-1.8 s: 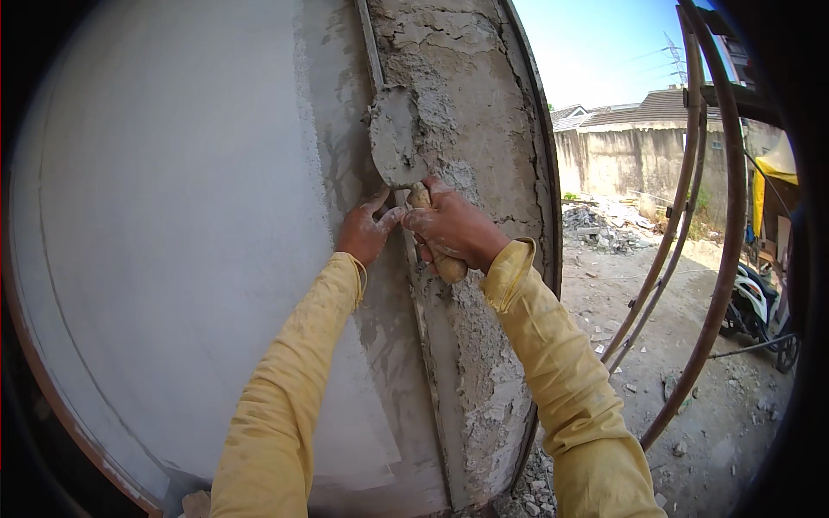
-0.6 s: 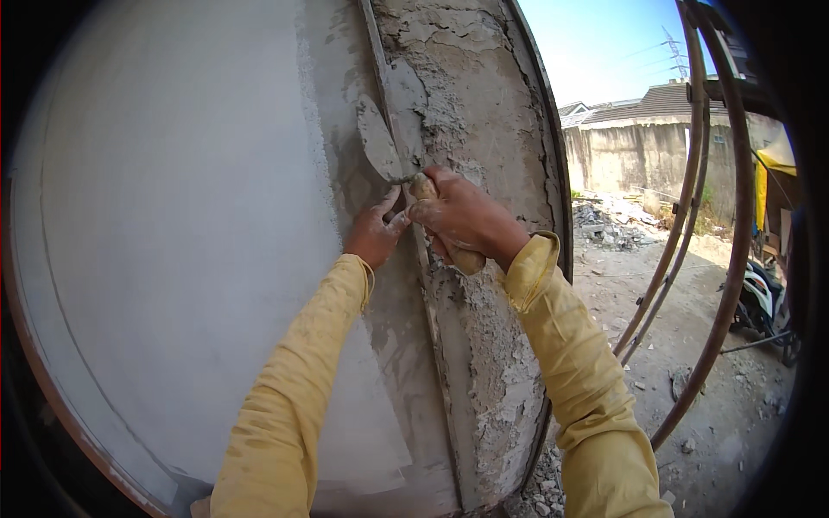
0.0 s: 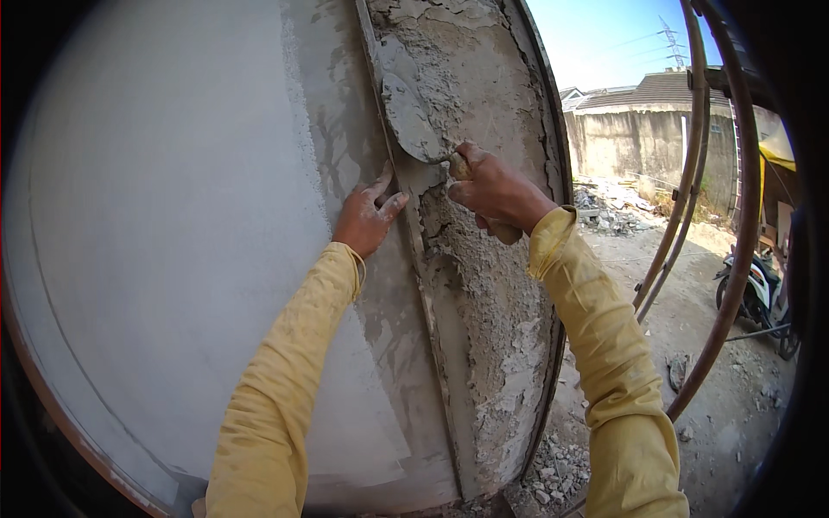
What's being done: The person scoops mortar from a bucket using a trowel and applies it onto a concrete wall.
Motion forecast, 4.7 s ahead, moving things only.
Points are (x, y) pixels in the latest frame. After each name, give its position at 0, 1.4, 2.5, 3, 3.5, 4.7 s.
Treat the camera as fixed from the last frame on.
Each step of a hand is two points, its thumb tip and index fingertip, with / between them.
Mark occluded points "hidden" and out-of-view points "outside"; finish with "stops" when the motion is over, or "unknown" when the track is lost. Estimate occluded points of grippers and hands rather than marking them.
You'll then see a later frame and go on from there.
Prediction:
wooden-handled mortar trowel: (425, 142) (444, 169) (373, 215) outside outside outside
left hand: (404, 201)/(388, 174) (400, 200)/(387, 169) (398, 206)/(391, 175) (389, 451)/(379, 440) outside outside
right hand: (457, 190)/(460, 165) (448, 221)/(462, 197) (437, 264)/(442, 247) outside outside outside

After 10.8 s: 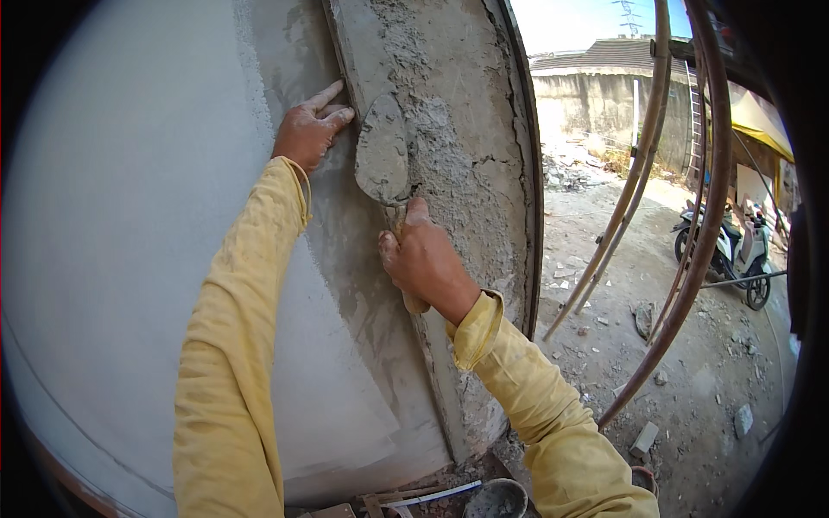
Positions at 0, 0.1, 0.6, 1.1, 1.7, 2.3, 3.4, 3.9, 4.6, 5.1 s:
wooden-handled mortar trowel: (387, 179) (386, 190) (405, 209) (442, 284) (409, 272) (417, 326) (402, 332) (493, 405) (509, 515) (497, 505)
left hand: (351, 113)/(340, 87) (350, 111)/(341, 88) (349, 110)/(341, 93) (345, 107)/(340, 96) (336, 111)/(330, 100) (331, 111)/(324, 100) (321, 107)/(314, 98) (324, 118)/(331, 132) outside outside
right hand: (391, 234)/(416, 212) (391, 249)/(413, 227) (403, 262)/(421, 249) (449, 331)/(462, 308) (427, 327)/(437, 301) (448, 374)/(449, 354) (434, 378)/(434, 355) (496, 433)/(502, 420) outside outside

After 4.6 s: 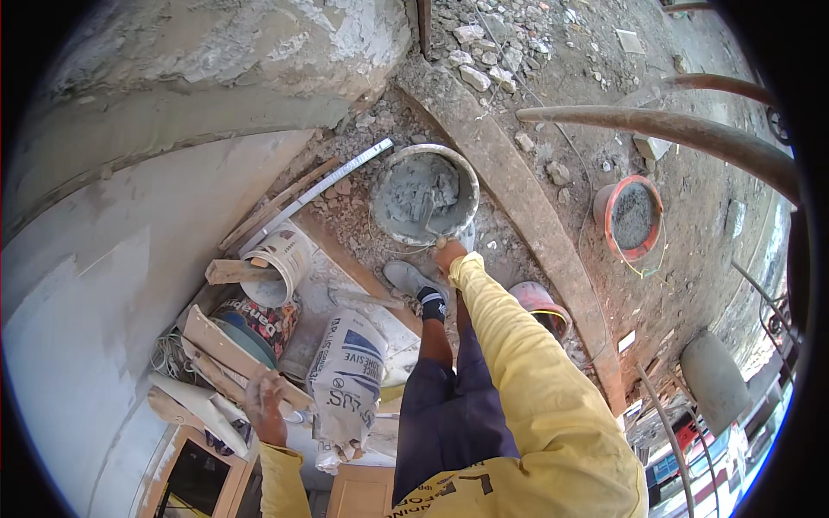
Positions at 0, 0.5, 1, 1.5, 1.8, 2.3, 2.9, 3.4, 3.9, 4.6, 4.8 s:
wooden-handled mortar trowel: (430, 218) (408, 197) (409, 210) hidden hidden hidden hidden hidden hidden hidden hidden
left hand: (264, 383)/(263, 368) (361, 435)/(365, 432) (340, 422)/(344, 417) (105, 464)/(96, 428) unknown
right hand: (429, 249)/(443, 247) (402, 226)/(406, 224) (409, 257)/(412, 243) unknown

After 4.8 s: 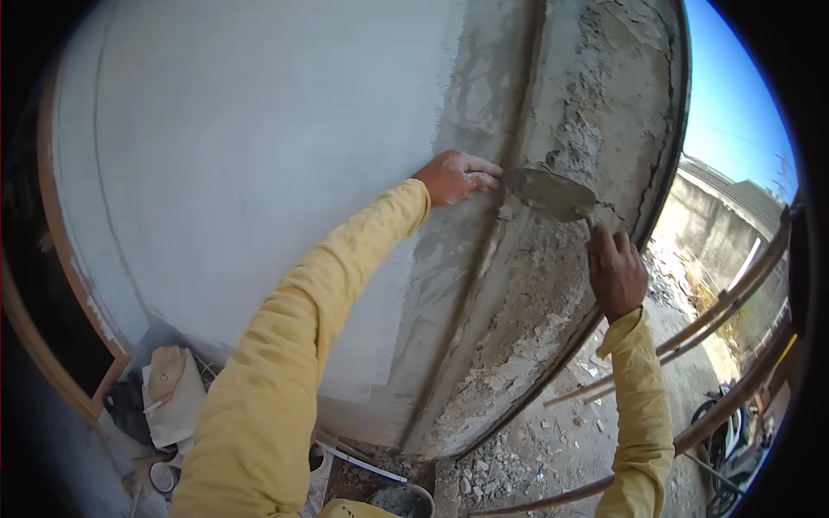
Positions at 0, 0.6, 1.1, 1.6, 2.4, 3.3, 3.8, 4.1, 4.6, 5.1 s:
wooden-handled mortar trowel: (561, 199) (647, 237) (587, 201) (581, 279) (560, 141) hidden hidden (531, 283) hidden hidden
left hand: (494, 180)/(505, 175) (558, 192)/(568, 186) (523, 194)/(527, 188) (515, 188)/(517, 184) (498, 180)/(506, 177) (518, 200)/(528, 199) (513, 197)/(523, 192) (513, 198)/(520, 193) (403, 369)/(404, 365) outside
right hand: (605, 246)/(610, 236) (627, 266)/(631, 259) (590, 250)/(599, 250) (562, 317)/(571, 316) (535, 107)/(509, 111) (541, 223)/(521, 200) (557, 296)/(556, 278) (527, 317)/(520, 315) (445, 452)/(448, 438) outside

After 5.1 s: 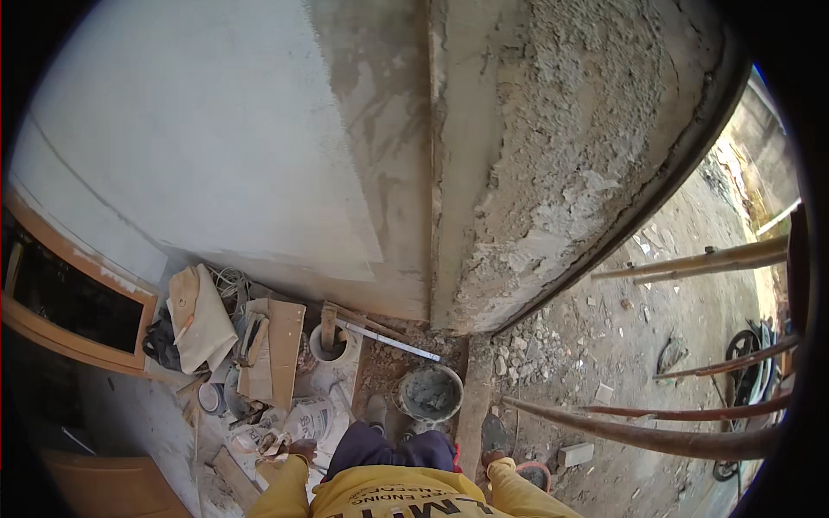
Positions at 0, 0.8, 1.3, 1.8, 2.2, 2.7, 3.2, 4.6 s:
wooden-handled mortar trowel: hidden (453, 448) (442, 399) (425, 408) (425, 407) (457, 421) (458, 406) (519, 345)
left hand: (319, 447)/(323, 448) (371, 471)/(368, 468) (360, 454)/(354, 453) (403, 388)/(403, 383) (396, 388)/(401, 381) (359, 421)/(358, 410) (364, 453)/(359, 449) (375, 470)/(369, 467)
right hand: (482, 468)/(485, 460) (443, 470)/(451, 469) (443, 420)/(451, 418) (428, 430)/(434, 428) (414, 419)/(422, 415) (451, 445)/(463, 437) (465, 431)/(473, 421) (522, 361)/(529, 358)

